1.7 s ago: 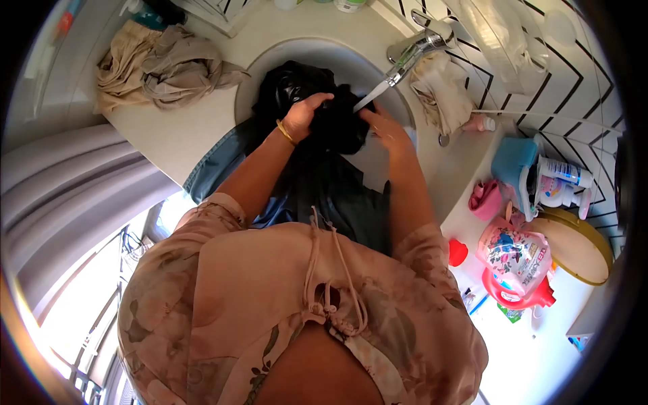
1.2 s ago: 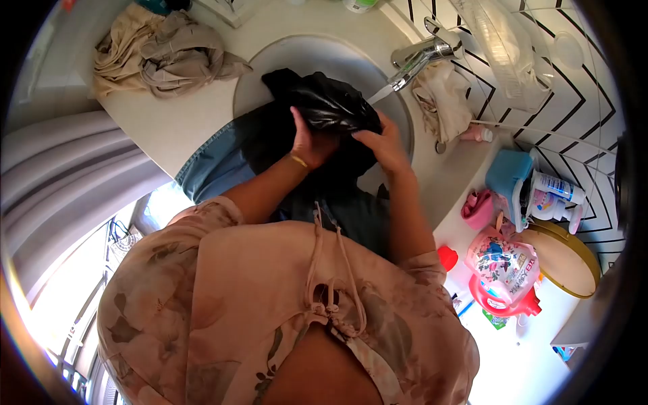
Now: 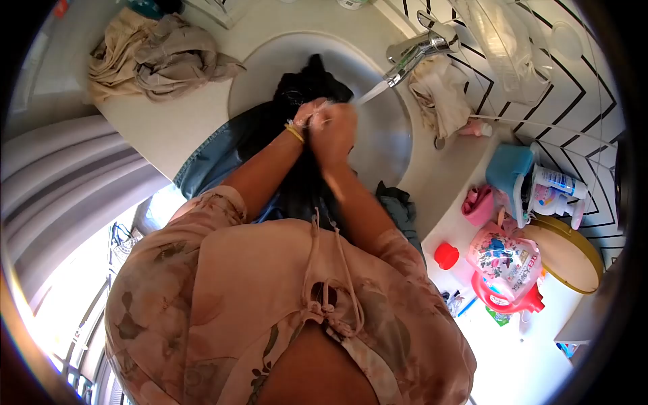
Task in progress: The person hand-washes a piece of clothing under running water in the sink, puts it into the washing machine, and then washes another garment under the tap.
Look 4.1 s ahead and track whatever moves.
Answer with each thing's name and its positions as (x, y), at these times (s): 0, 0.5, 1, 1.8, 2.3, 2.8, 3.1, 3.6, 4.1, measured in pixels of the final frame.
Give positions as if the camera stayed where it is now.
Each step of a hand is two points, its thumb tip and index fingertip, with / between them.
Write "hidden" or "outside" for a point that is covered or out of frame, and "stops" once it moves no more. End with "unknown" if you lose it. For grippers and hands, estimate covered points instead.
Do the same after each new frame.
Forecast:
black garment: (309, 96) (334, 120) (335, 112) (344, 128) (343, 120) (324, 104) (327, 107) (325, 106) (329, 112)
left hand: (329, 108)/(326, 110) (343, 108)/(350, 117) (334, 112)/(340, 104) (337, 104)/(351, 109) (321, 88)/(349, 98) (310, 94)/(336, 97) (316, 76)/(334, 77) (301, 70)/(331, 63) (319, 97)/(336, 96)
right hand: (325, 112)/(330, 106) (367, 99)/(357, 97) (363, 92)/(349, 93) (358, 89)/(353, 98) (359, 84)/(362, 82) (307, 118)/(315, 120) (356, 86)/(352, 92) (359, 98)/(339, 92) (329, 95)/(350, 96)

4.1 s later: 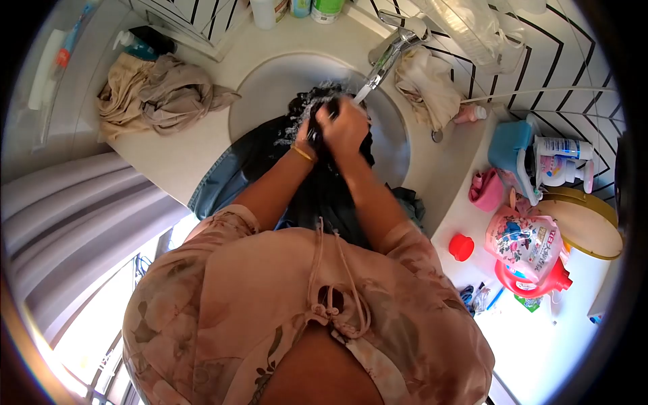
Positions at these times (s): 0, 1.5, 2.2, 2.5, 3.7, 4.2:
black garment: (322, 124) (336, 129) (342, 132) (337, 159) (334, 130) (329, 135)
left hand: (312, 112)/(328, 108) (304, 93)/(345, 82) (258, 84)/(280, 79) (297, 125)/(301, 124) (324, 104)/(340, 107) (334, 106)/(332, 105)
right hand: (317, 107)/(337, 106) (310, 180)/(314, 138) (431, 186)/(419, 130) (416, 202)/(405, 181) (347, 90)/(346, 93) (341, 103)/(342, 100)

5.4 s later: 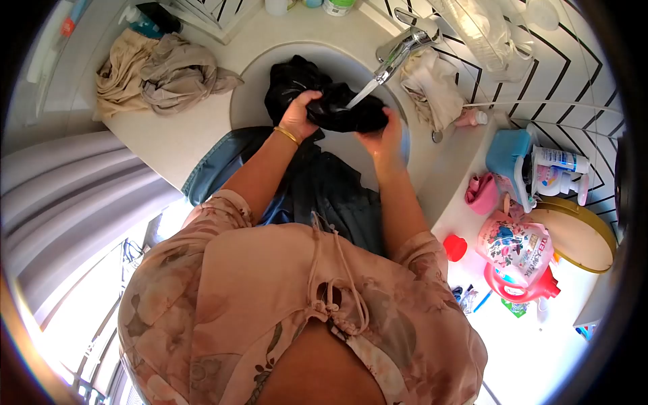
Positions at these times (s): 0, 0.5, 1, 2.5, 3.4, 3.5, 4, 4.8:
black garment: (324, 99) (312, 95) (316, 97) (334, 97) (349, 123) (346, 127) (342, 131) (323, 132)
left hand: (317, 88)/(330, 86) (330, 95)/(340, 93) (327, 89)/(337, 89) (323, 81)/(334, 79) (328, 126)/(335, 129) (328, 119)/(338, 123) (347, 112)/(353, 115) (319, 105)/(344, 105)
right hand: (382, 108)/(366, 98) (349, 92)/(352, 90) (347, 92)/(351, 95) (366, 123)/(364, 104) (385, 104)/(359, 96) (382, 93)/(356, 88) (354, 89)/(357, 91) (374, 53)/(410, 19)

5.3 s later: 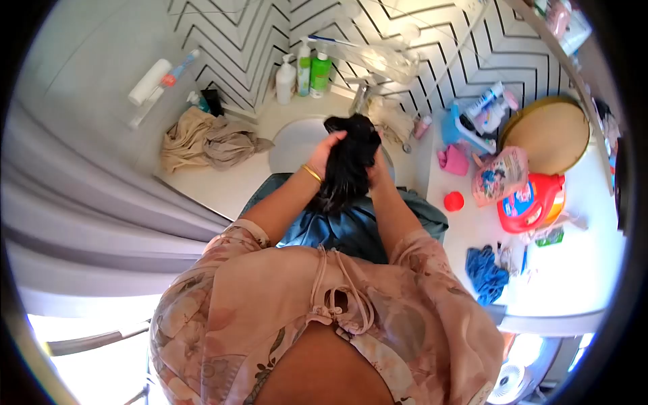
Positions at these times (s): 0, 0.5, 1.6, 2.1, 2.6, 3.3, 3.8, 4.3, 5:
black garment: (347, 162) (359, 192) (346, 160) (363, 177) (353, 185) (345, 160) (368, 154) (369, 161) (338, 176)
left hand: (345, 134)/(365, 140) (372, 166)/(375, 170) (359, 152)/(360, 149) (373, 163)/(381, 162) (372, 160)/(361, 158) (357, 133)/(359, 136) (370, 124)/(384, 133) (389, 133)/(390, 143) (354, 145)/(339, 143)
right hand: (381, 131)/(349, 130) (355, 140)/(355, 144) (365, 137)/(358, 122) (366, 130)/(349, 126) (339, 137)/(344, 137) (364, 96)/(353, 98) (396, 111)/(361, 92) (382, 99)/(375, 102) (342, 117)/(346, 115)

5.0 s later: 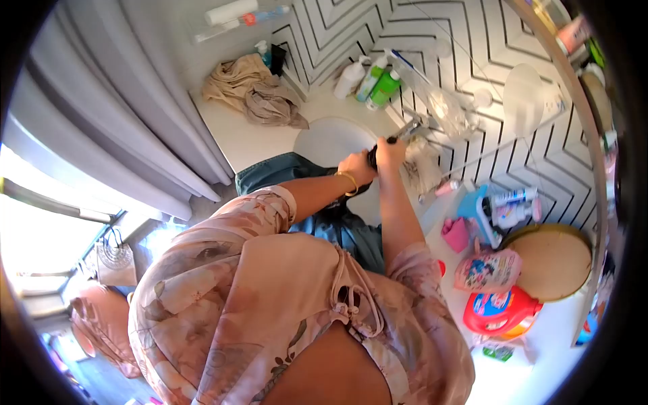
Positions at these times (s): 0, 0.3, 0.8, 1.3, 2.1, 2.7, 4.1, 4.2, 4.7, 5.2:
black garment: (349, 187) (376, 173) (423, 118) (427, 137) (368, 147) (377, 120) (373, 141) (371, 139) (390, 148) (362, 169)
left hand: (378, 168)/(366, 159) (401, 155)/(393, 146) (437, 109)/(432, 110) (426, 160)/(435, 140) (406, 173)/(411, 134) (426, 114)/(427, 118) (407, 165)/(417, 137) (405, 151)/(411, 133) (417, 158)/(412, 142) (402, 198)/(417, 205)
right hand: (382, 137)/(386, 138) (411, 117)/(414, 117) (404, 149)/(450, 155) (395, 152)/(405, 131) (394, 163)/(395, 131) (389, 153)/(437, 150) (405, 171)/(431, 127) (411, 177)/(437, 141) (447, 161)/(424, 140) (399, 162)/(396, 164)

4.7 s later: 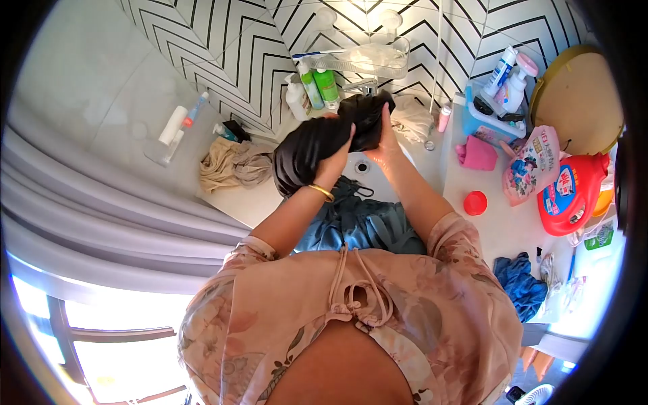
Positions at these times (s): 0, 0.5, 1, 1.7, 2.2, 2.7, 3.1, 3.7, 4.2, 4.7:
black garment: (326, 137) (317, 170) (308, 153) (313, 148) (326, 176) (303, 129) (309, 152) (320, 196) (370, 157) (484, 282)
left hand: (352, 125)/(339, 116) (365, 168)/(382, 164) (361, 140)/(368, 136) (349, 131)/(350, 119) (373, 174)/(382, 172) (319, 114)/(321, 106) (353, 133)/(351, 106) (374, 203)/(393, 195) (379, 152)/(381, 147) (451, 308)/(488, 259)
right hand: (387, 103)/(354, 105) (348, 140)/(352, 142) (365, 107)/(347, 106) (366, 90)/(348, 107) (364, 158)/(369, 160) (366, 104)/(354, 96) (356, 93)/(346, 100) (344, 175)/(347, 175) (418, 159)/(425, 157) (433, 300)/(502, 284)

